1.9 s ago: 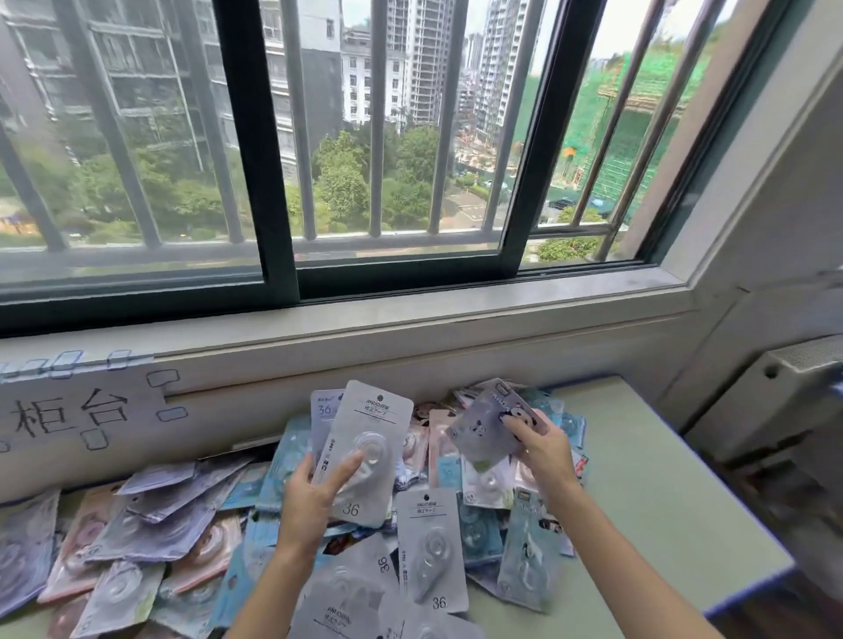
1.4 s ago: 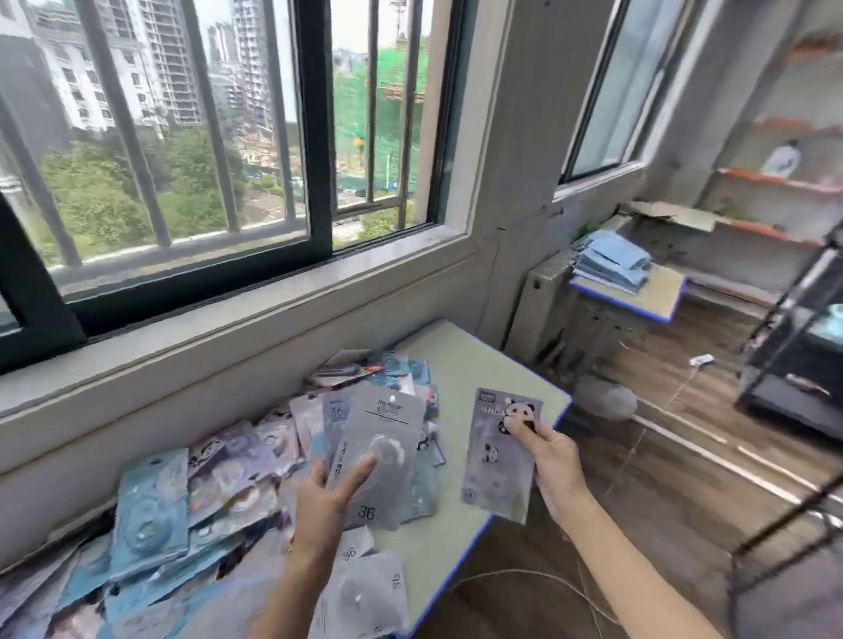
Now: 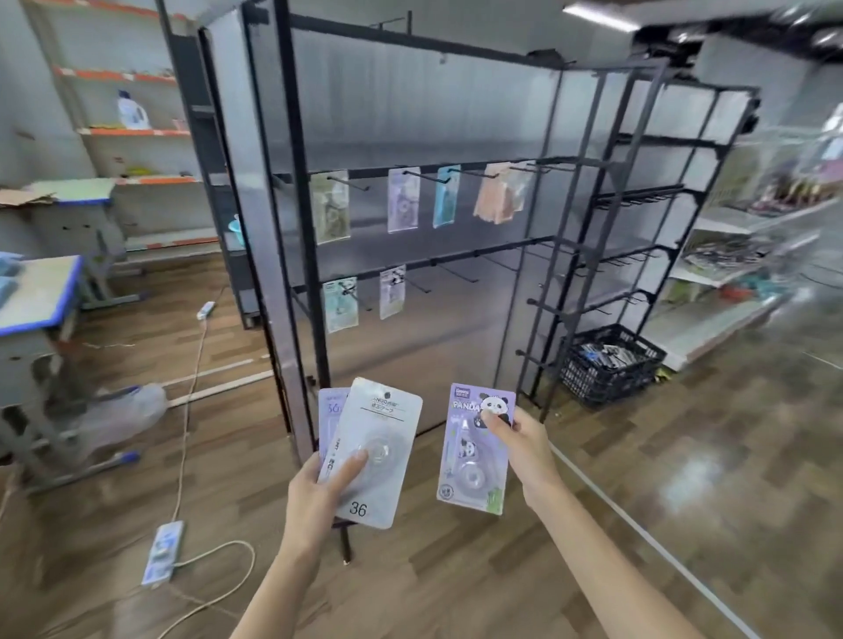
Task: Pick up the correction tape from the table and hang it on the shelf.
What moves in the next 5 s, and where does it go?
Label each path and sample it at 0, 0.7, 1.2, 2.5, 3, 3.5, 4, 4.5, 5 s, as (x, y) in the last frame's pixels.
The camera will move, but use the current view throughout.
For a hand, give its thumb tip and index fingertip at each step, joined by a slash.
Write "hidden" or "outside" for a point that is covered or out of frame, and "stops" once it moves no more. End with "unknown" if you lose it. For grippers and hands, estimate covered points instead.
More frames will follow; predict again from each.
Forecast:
purple panda correction tape pack: (476, 448) (465, 339) (435, 325) (394, 295) stops
white correction tape pack: (373, 452) (402, 326) (396, 301) (389, 293) (420, 264) (485, 251) (575, 201) (579, 196) (536, 191)
purple 36 correction tape pack: (331, 422) (374, 311) (372, 289) (363, 281) (398, 252) (462, 256) (512, 242) (532, 237) (524, 231)
left hand: (369, 461)/(361, 453) (404, 327)/(395, 334) (403, 295)/(386, 308) (396, 287)/(379, 296) (427, 260)/(409, 271) (468, 253)/(469, 263) (508, 242)/(510, 245) (529, 236)/(529, 237) (520, 230)/(520, 231)
right hand: (484, 416)/(479, 415) (468, 311)/(464, 315) (438, 297)/(435, 301) (409, 286)/(415, 290) (439, 244)/(433, 250) (502, 237)/(498, 241) (588, 184)/(585, 187) (590, 176)/(586, 178) (545, 178)/(546, 178)

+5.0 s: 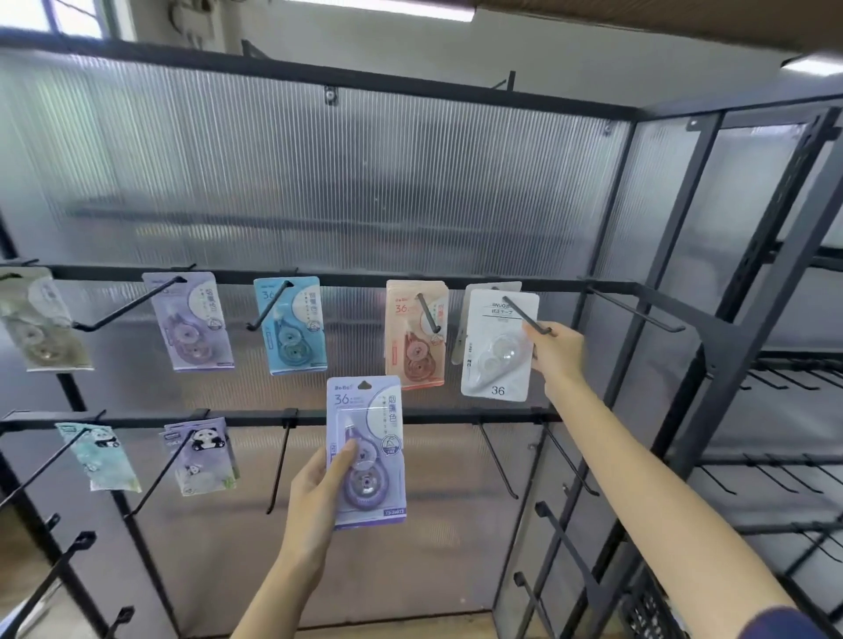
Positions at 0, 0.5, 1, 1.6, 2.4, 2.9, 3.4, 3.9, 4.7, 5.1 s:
white correction tape pack: (501, 345) (486, 326) (480, 327) (480, 327) (480, 327) (480, 327) hidden hidden hidden hidden
purple 36 correction tape pack: (366, 449) (331, 460) (156, 469) outside (148, 342) (149, 324) (149, 324) hidden hidden hidden
left hand: (356, 446)/(369, 443) (318, 457)/(332, 454) (137, 468)/(172, 455) outside outside outside outside outside unknown
right hand: (523, 324)/(522, 325) (510, 347)/(510, 355) (213, 402)/(216, 401) (9, 368)/(63, 396) (173, 302)/(186, 329) (157, 349)/(178, 350) outside outside unknown

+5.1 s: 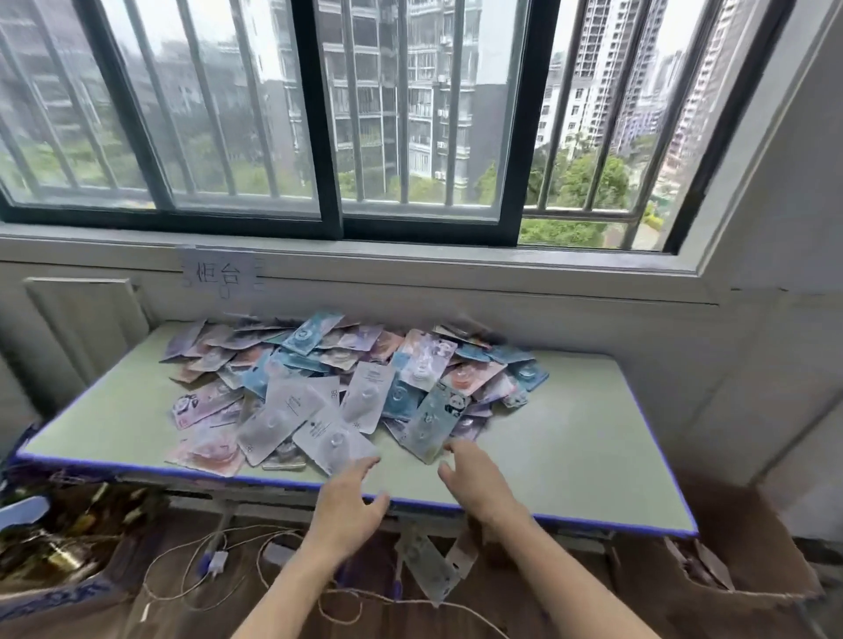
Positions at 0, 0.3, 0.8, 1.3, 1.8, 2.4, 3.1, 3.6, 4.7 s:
blue, red and white correction tape pack: hidden hidden (496, 384) (530, 387) (550, 351) (463, 303) (414, 330) (376, 314) (259, 311)
light blue correction tape pack: (510, 354) (510, 354) (510, 354) (510, 354) (510, 354) (523, 350) (540, 345) (419, 280) (285, 311)
purple 36 correction tape pack: (361, 339) (361, 339) (361, 339) (361, 339) (361, 339) (361, 339) (361, 339) hidden (378, 331)
left hand: (387, 493)/(379, 459) (415, 430)/(411, 405) (416, 366)/(411, 350) (417, 350)/(416, 337) (450, 330)/(448, 320) (460, 307)/(451, 302) (411, 329)/(406, 326) (374, 307)/(371, 309) (275, 318)/(269, 319)
right hand: (443, 463)/(445, 450) (468, 417)/(466, 414) (508, 383)/(511, 388) (567, 395)/(563, 387) (583, 340)/(583, 345) (490, 332)/(490, 332) (539, 349)/(544, 353) (429, 295)/(421, 291) (382, 337)/(383, 335)

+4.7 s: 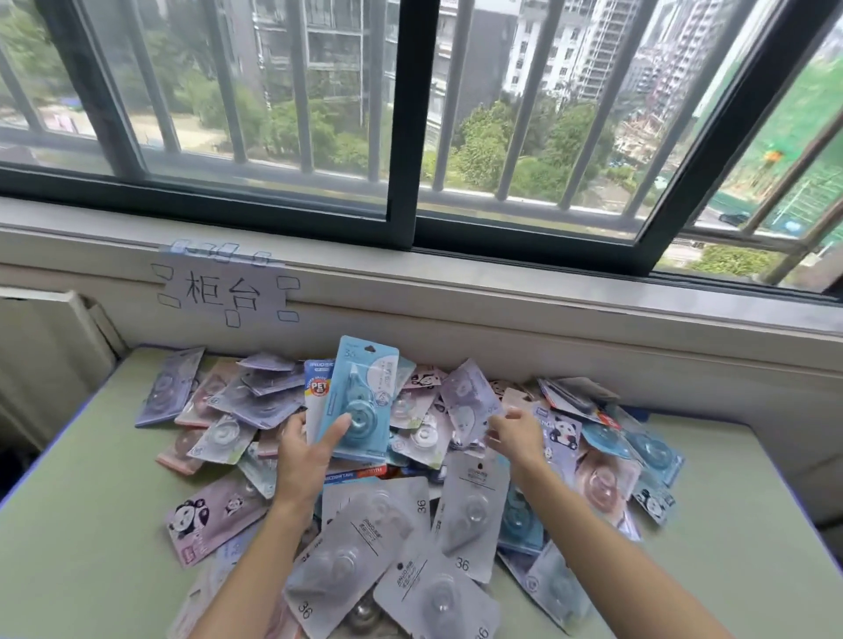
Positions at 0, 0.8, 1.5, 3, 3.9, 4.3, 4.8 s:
blue, red and white correction tape pack: (317, 399) (775, 572) outside hidden hidden hidden hidden
light blue correction tape pack: (360, 399) outside outside hidden hidden hidden hidden
purple 36 correction tape pack: (470, 401) outside hidden hidden hidden hidden hidden
left hand: (348, 417)/(333, 411) (808, 616)/(790, 586) outside unknown
right hand: (492, 424)/(494, 423) outside unknown

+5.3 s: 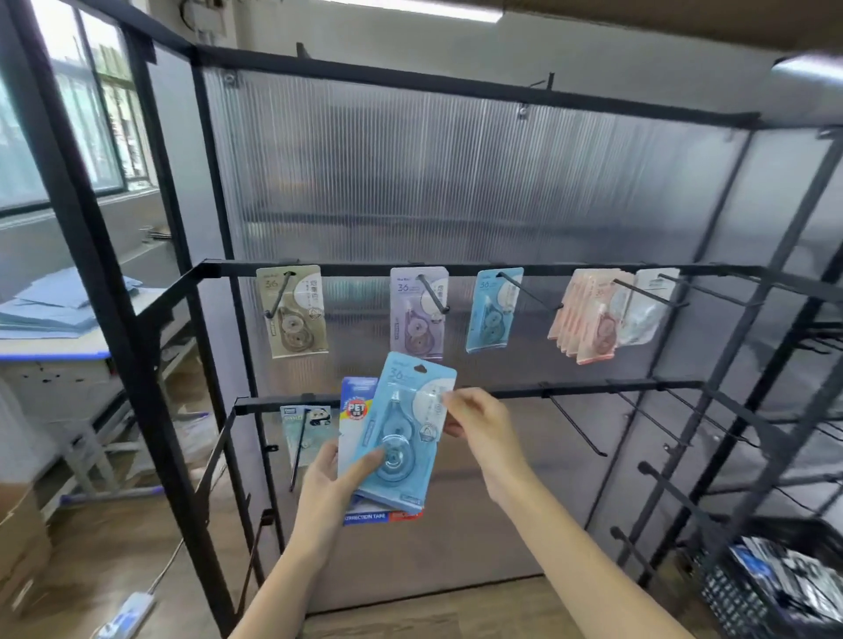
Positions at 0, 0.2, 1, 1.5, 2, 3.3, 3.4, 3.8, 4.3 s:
blue, red and white correction tape pack: (357, 435) (391, 462) (470, 421) (474, 428) (494, 425) (756, 425) (791, 409) outside outside
light blue correction tape pack: (403, 432) (457, 417) (563, 367) (567, 368) (516, 329) (502, 310) stops
left hand: (397, 461)/(375, 439) (397, 450)/(392, 446) (441, 421)/(440, 419) (439, 426)/(436, 423) (467, 424)/(443, 420) (701, 423)/(687, 416) (732, 411)/(720, 405) (763, 320)/(749, 294) (756, 315)/(740, 293)
right hand: (445, 395)/(441, 404) (499, 385)/(494, 394) (591, 321)/(588, 326) (593, 320)/(589, 324) (541, 297)/(537, 302) (748, 393)/(737, 394) (780, 379)/(769, 380) outside outside

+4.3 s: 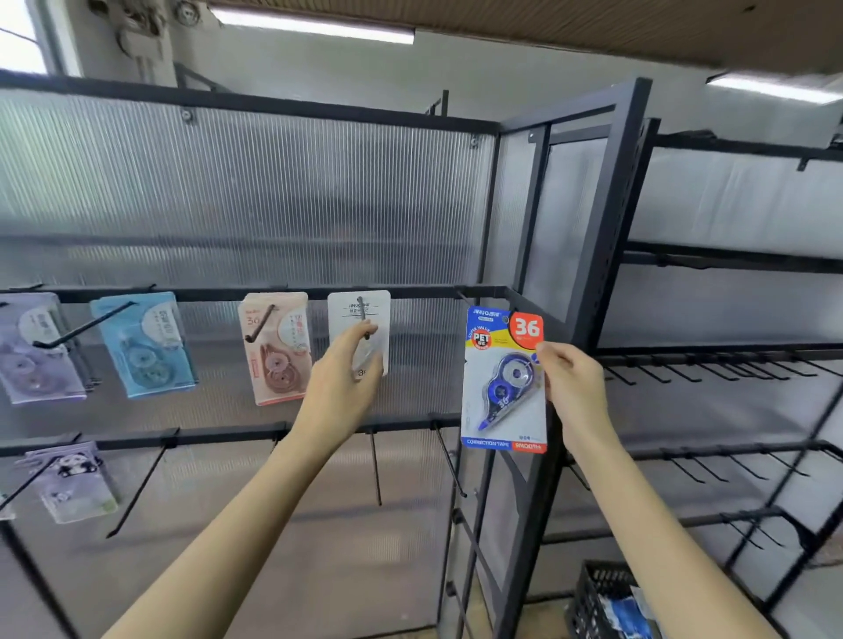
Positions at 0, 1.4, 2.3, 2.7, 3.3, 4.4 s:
blue, red and white correction tape pack: (504, 379) (429, 338) hidden hidden hidden hidden
left hand: (378, 351)/(374, 324) (158, 525)/(168, 486) unknown
right hand: (539, 344)/(532, 349) (232, 496)/(236, 469) outside unknown

